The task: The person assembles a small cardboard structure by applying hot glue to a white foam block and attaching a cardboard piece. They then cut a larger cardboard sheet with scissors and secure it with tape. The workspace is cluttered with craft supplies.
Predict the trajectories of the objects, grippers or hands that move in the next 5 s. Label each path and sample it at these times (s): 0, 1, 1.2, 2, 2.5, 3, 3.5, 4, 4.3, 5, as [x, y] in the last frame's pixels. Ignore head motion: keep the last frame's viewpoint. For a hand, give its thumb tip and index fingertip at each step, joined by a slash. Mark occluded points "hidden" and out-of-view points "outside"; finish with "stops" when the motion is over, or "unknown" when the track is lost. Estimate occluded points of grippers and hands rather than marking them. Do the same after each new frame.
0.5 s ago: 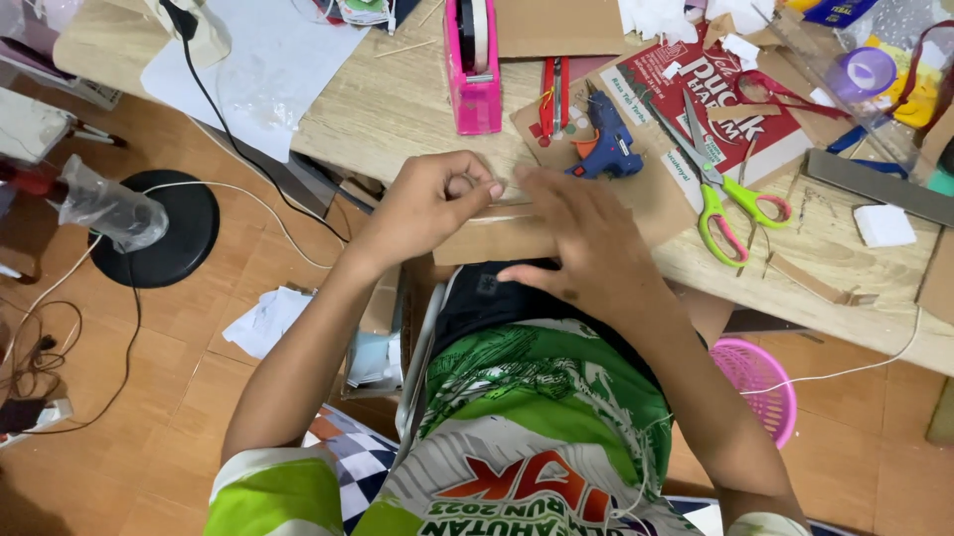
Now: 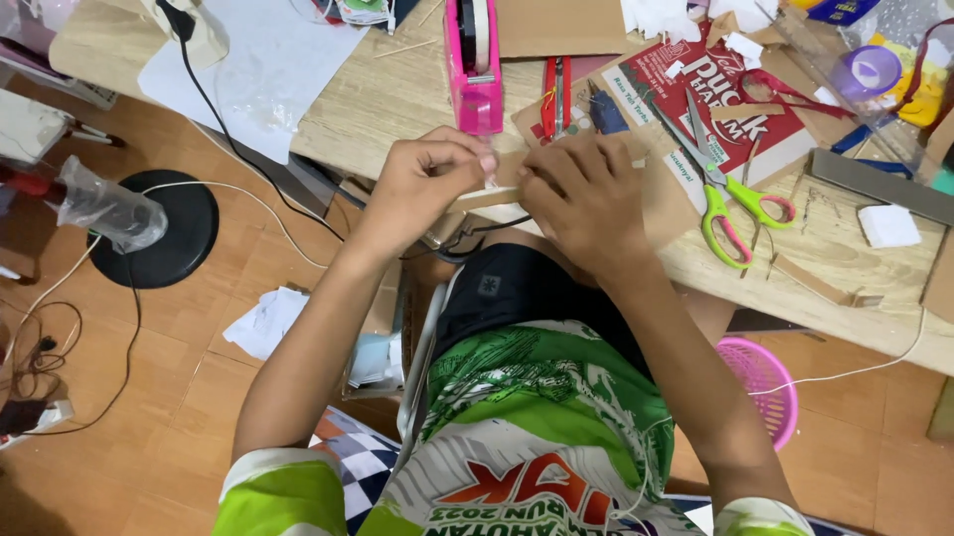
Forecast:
folded brown cardboard sleeve: [544, 176] [531, 171] [528, 152] [528, 149] [534, 157] [533, 168] [527, 186] [527, 206] [535, 208] [542, 205]
clear tape strip: [490, 179] [489, 168] [482, 150] [494, 146] [503, 149] [499, 159] [479, 180] [484, 201] [495, 205] [499, 202]
left hand: [492, 168]/[498, 164] [487, 135]/[492, 138] [480, 126]/[484, 136] [494, 128]/[494, 121] [513, 128]/[511, 124] [506, 123]/[508, 124] [482, 128]/[485, 144] [503, 134]/[468, 188] [501, 109]/[452, 164] [467, 110]/[462, 121]
right hand: [512, 178]/[526, 183] [505, 195]/[510, 149] [517, 167]/[522, 127] [508, 162]/[531, 104] [517, 178]/[529, 116] [506, 185]/[524, 129] [495, 201]/[512, 156] [499, 218]/[517, 183] [510, 223]/[523, 184] [519, 218]/[532, 180]

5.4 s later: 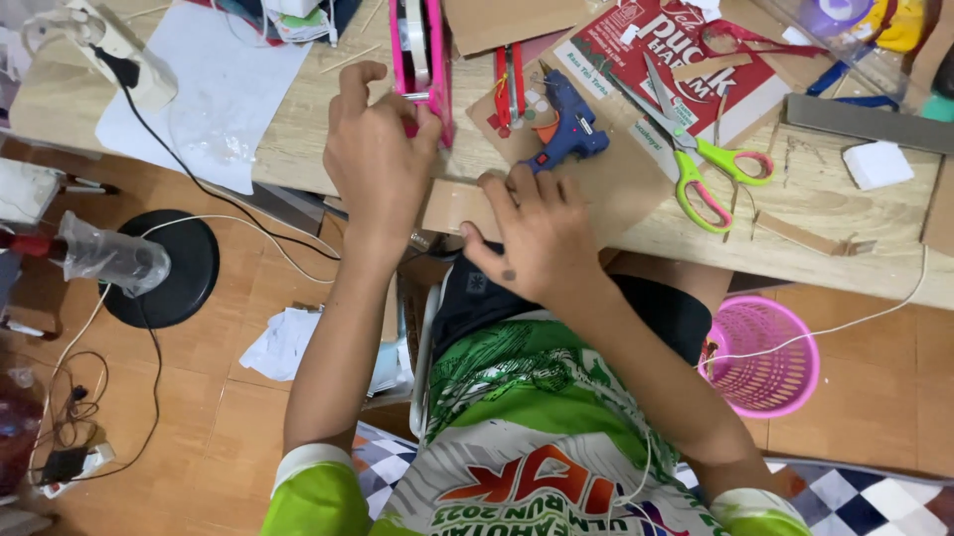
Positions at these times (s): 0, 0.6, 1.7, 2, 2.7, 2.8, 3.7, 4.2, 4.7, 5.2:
folded brown cardboard sleeve: [507, 216] [512, 213] [572, 293] [574, 290] [659, 269] [657, 270] [602, 234] [536, 221] [521, 218] [536, 225]
clear tape strip: [455, 205] [457, 184] hidden hidden hidden hidden hidden hidden hidden hidden
clear tape strip: hidden [426, 92] [560, 213] [555, 222] [591, 280] [593, 281] hidden hidden hidden hidden
left hand: [423, 104]/[414, 128] [409, 117]/[413, 130] [565, 165]/[562, 189] [557, 167]/[561, 185] [590, 233]/[591, 240] [589, 232]/[595, 241] [540, 269]/[555, 252] [499, 277]/[489, 227] [485, 286]/[477, 219] [496, 291]/[488, 224]
right hand: [468, 219]/[492, 188] [488, 217]/[549, 155] [542, 317]/[554, 252] [546, 313]/[567, 256] [613, 289]/[609, 314] [610, 287]/[620, 317] [659, 272]/[672, 279] [674, 299]/[669, 306] [672, 311]/[659, 333] [645, 321]/[641, 323]

